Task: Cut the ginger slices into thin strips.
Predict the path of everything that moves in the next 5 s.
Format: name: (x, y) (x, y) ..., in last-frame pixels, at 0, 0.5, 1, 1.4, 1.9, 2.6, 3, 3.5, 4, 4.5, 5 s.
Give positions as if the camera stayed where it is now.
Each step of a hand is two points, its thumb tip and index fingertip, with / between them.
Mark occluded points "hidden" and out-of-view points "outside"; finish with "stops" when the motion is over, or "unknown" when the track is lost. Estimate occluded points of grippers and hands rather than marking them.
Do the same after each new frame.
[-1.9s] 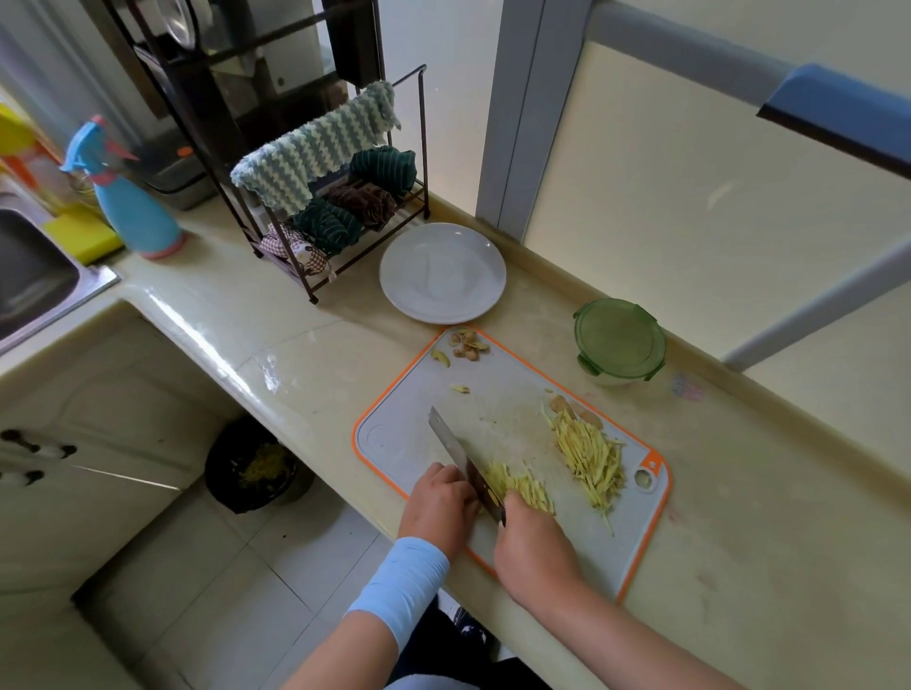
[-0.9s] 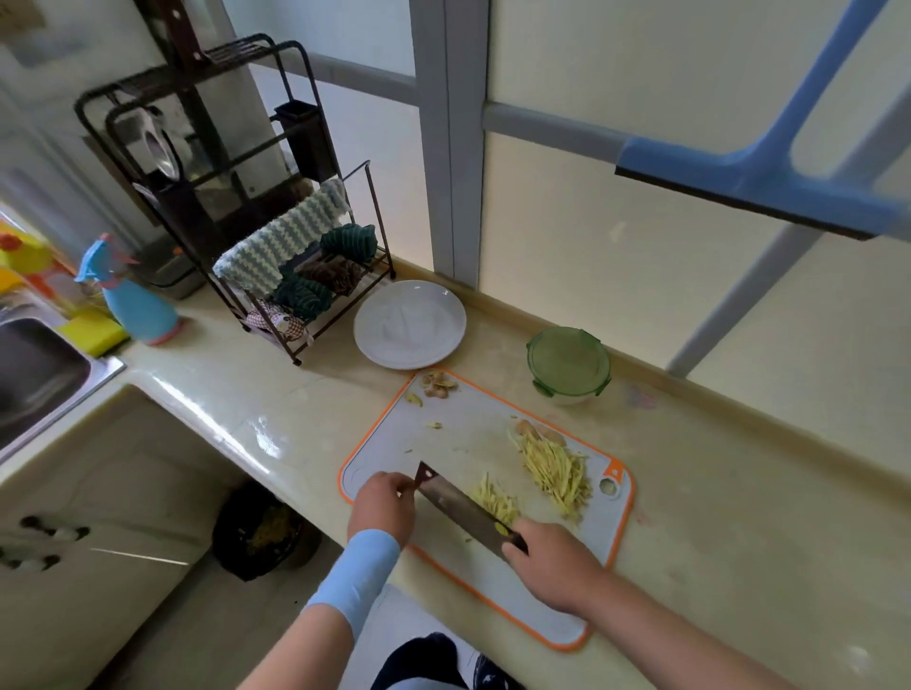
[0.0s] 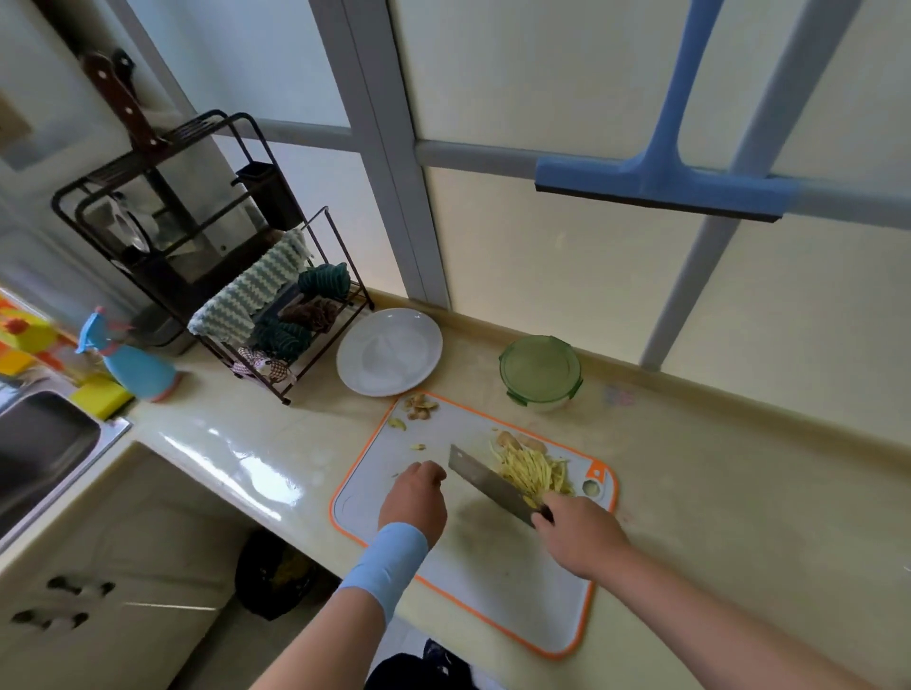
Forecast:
cleaver with black handle: (503, 492) (448, 489) (449, 485) (449, 485) (449, 485) (449, 485) (449, 485) (449, 485) (449, 485) (449, 485) (402, 488)
stack of ginger slices: (518, 441) (518, 441) (518, 441) (518, 431) (500, 429) (416, 450) (383, 476) (382, 472) (379, 456) (367, 449) (379, 448)
large pile of ginger strips: (534, 469) (511, 471) stops
left hand: (425, 485)/(441, 473) (372, 464)/(383, 461) (470, 427)/(487, 423) (500, 432)/(511, 429) (493, 433)/(495, 422) (419, 458)/(420, 452) (388, 491)/(391, 488) (389, 472)/(384, 486) (383, 459)/(384, 460) (369, 452)/(371, 455) (383, 445)/(384, 456)
right hand: (534, 511)/(549, 521) (497, 519)/(487, 505) (498, 456)/(502, 459) (536, 432)/(530, 434) (537, 437)/(530, 431) (436, 454)/(438, 451) (390, 489)/(392, 492) (466, 494)/(469, 486) (457, 479)/(461, 481) (429, 473)/(433, 472) (465, 522)/(466, 500)

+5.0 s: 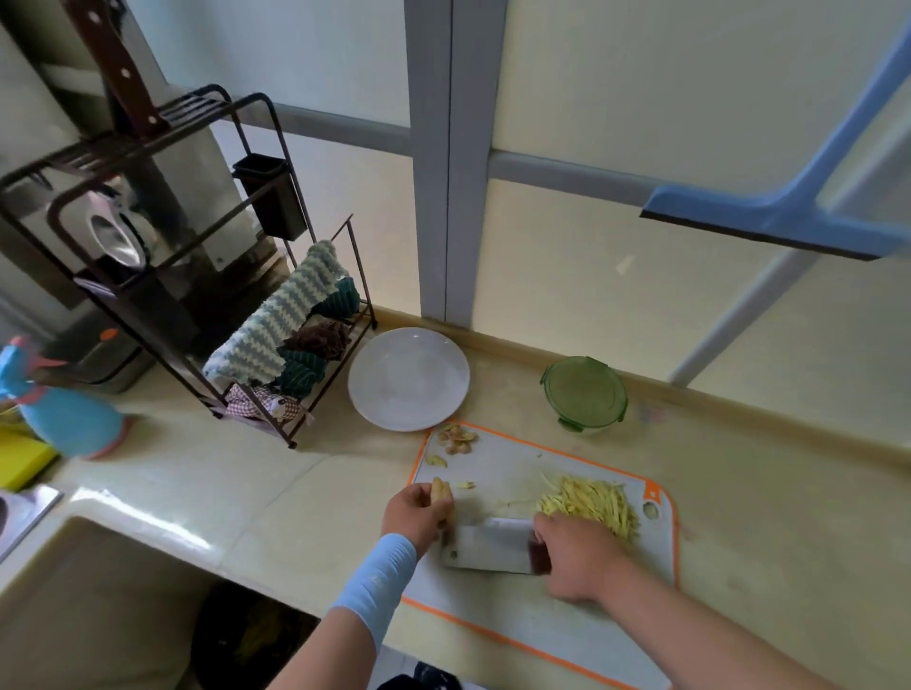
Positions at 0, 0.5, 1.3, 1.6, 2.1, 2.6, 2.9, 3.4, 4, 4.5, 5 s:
cleaver with black handle: (510, 548) (536, 530) (521, 534) (509, 527) (500, 535) (484, 516) (504, 532) (493, 525) (485, 519) stops
stack of ginger slices: (440, 495) (420, 533) (484, 550) (483, 548) hidden hidden hidden hidden hidden hidden hidden
left hand: (446, 492)/(446, 504) (433, 531)/(436, 542) (464, 560)/(476, 549) (472, 594)/(491, 558) (466, 600)/(485, 566) (466, 596)/(485, 561) (465, 595)/(486, 558) (467, 593)/(488, 557) (469, 587)/(488, 555) (468, 585)/(486, 555) (468, 574)/(486, 554)
right hand: (552, 569)/(544, 543) (565, 551)/(556, 534) (538, 560)/(528, 543) (531, 557)/(518, 530) (560, 653)/(533, 592) (520, 560)/(502, 542) (545, 580)/(525, 564) (534, 575)/(513, 553) (529, 571)/(507, 550) (525, 566)/(503, 546) (523, 567)/(504, 554)

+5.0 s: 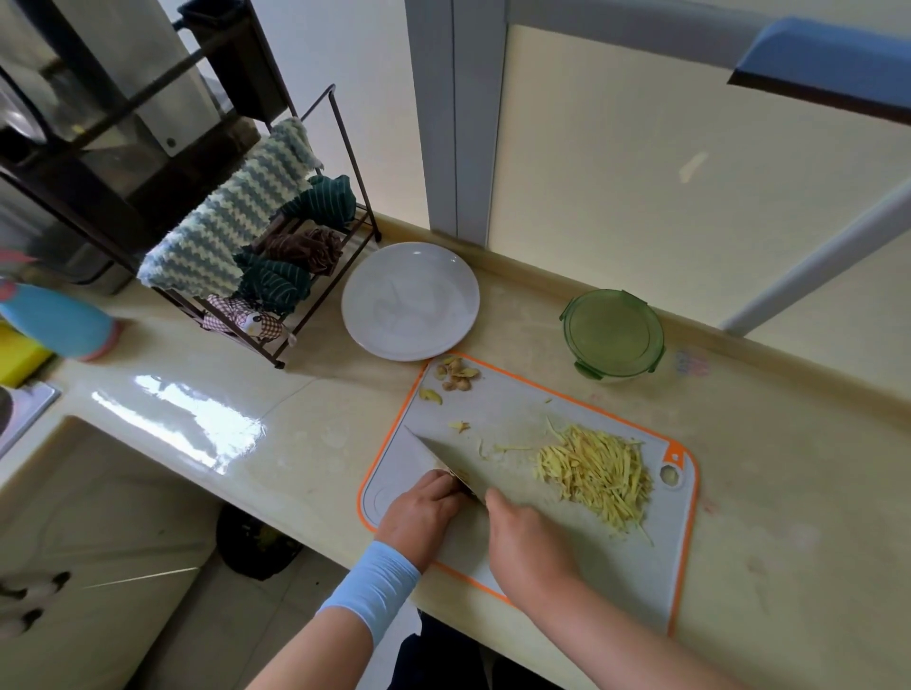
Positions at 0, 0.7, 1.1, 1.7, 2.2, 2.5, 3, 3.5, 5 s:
left hand: (450, 517)/(471, 500) (451, 524)/(470, 505) (449, 513)/(467, 502) (449, 506)/(468, 500) (449, 506)/(467, 498) (451, 509)/(467, 503) (449, 504)/(465, 498) (448, 504)/(463, 498) (449, 496)/(460, 496)
right hand: (507, 522)/(488, 504) (491, 504)/(474, 486) (494, 509)/(475, 487) (499, 518)/(486, 507) (506, 528)/(500, 524) (488, 506)/(477, 496) (493, 513)/(483, 505) (499, 518)/(490, 512) (484, 509)/(471, 490)

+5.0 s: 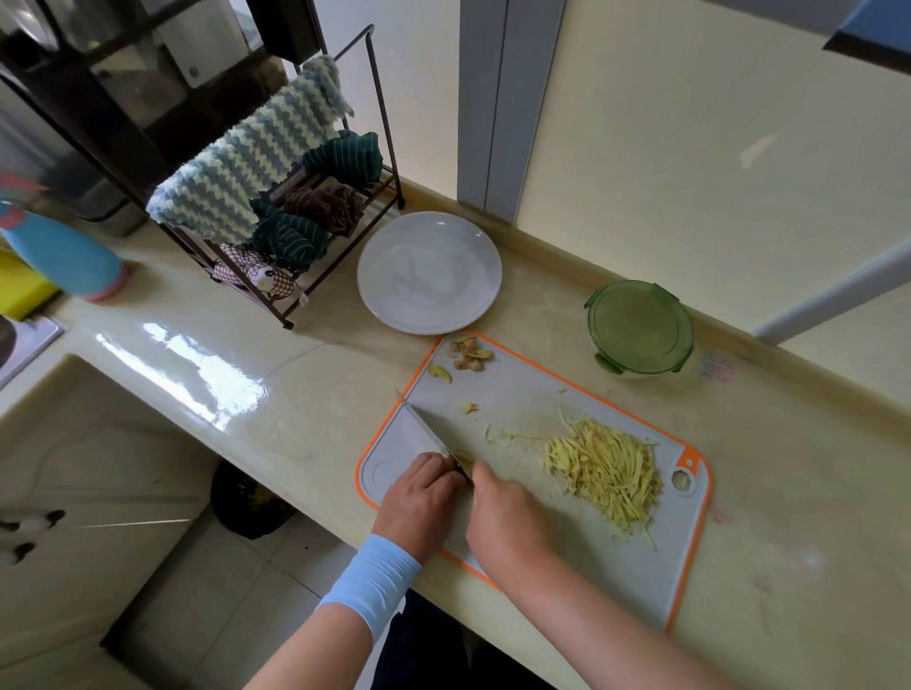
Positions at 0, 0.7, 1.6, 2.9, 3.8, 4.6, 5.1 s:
cleaver with black handle: (447, 450) (451, 457) (457, 464) (448, 459) (455, 470) (443, 454) (452, 462)
right hand: (487, 494)/(474, 474) (495, 503)/(483, 485) (498, 516)/(489, 500) (492, 509)/(481, 487) (500, 520)/(489, 502) (489, 501)/(476, 483) (491, 515)/(483, 501)

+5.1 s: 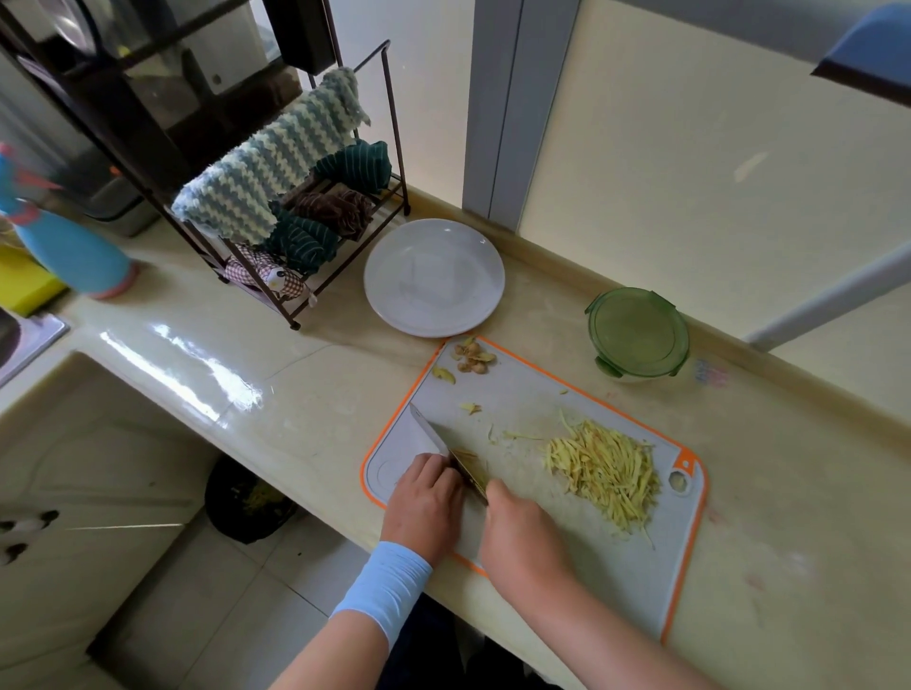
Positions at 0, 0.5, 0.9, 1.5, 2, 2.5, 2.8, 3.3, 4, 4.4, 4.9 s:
cleaver with black handle: (457, 461) (457, 462) (455, 460) (460, 463) (516, 442) (561, 434) (512, 490) (525, 476) (570, 455) (575, 510) (543, 505)
small bunch of ginger strips: (471, 465) (471, 465) (471, 465) (471, 465) (509, 471) (535, 469) (539, 472) (557, 457) hidden hidden hidden
left hand: (457, 475)/(456, 485) (458, 477)/(457, 487) (457, 477)/(456, 486) (458, 479)/(457, 489) (466, 480)/(471, 476) (504, 454)/(515, 436) (436, 460)/(450, 433) (442, 467)/(451, 440) (458, 445)/(482, 422) (519, 500)/(564, 473) (524, 483)/(536, 472)
right hand: (496, 513)/(488, 498) (497, 513)/(494, 506) (498, 511)/(493, 506) (494, 517)/(495, 513) (545, 489)/(560, 497) (593, 487)/(601, 496) (564, 531)/(577, 544) (575, 526)/(581, 537) (615, 509)/(620, 520) (642, 551)/(650, 555) (614, 554)/(589, 532)

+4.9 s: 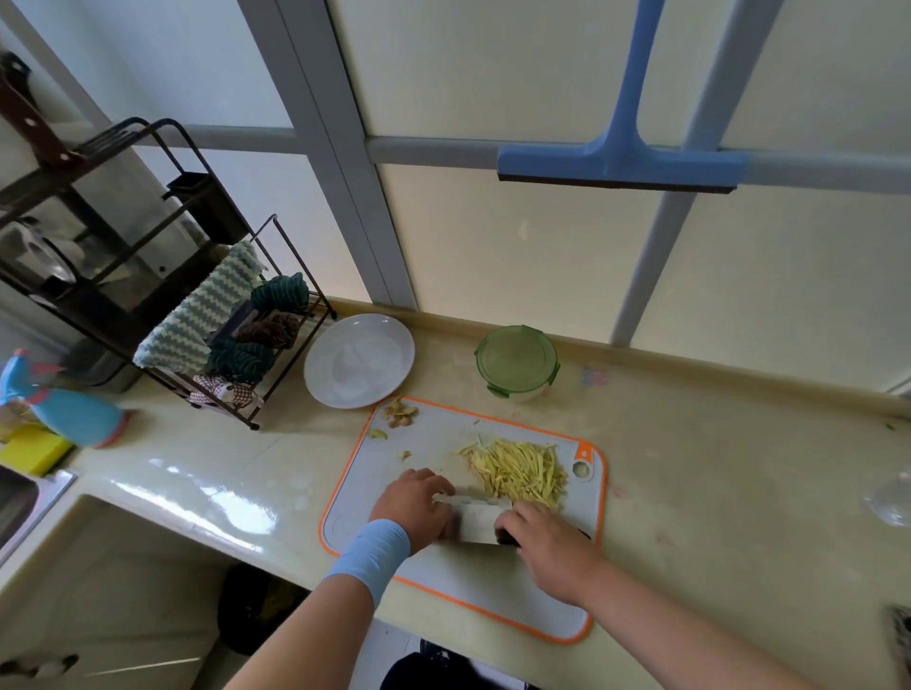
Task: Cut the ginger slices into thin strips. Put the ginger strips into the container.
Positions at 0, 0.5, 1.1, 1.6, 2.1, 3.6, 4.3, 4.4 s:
round green lid: (517, 360) (517, 360) (490, 367) (481, 372) (476, 376) (466, 350) (547, 381) (547, 385)
clear round container: (518, 393) (518, 393) (488, 381) (477, 378) (470, 379) (440, 344) stops
left hand: (439, 500)/(453, 490) (461, 429)/(467, 418) (470, 352)/(466, 349) (460, 365)/(450, 357) (453, 372)/(431, 375) (452, 324)/(431, 322) (491, 372)/(494, 346) (493, 379)/(498, 354)
right hand: (525, 541)/(501, 528) (515, 455)/(503, 442) (517, 368)/(521, 352) (514, 351)/(519, 359) (496, 363)/(520, 384) (491, 334)/(494, 339) (542, 399)/(531, 394) (530, 401)/(528, 393)

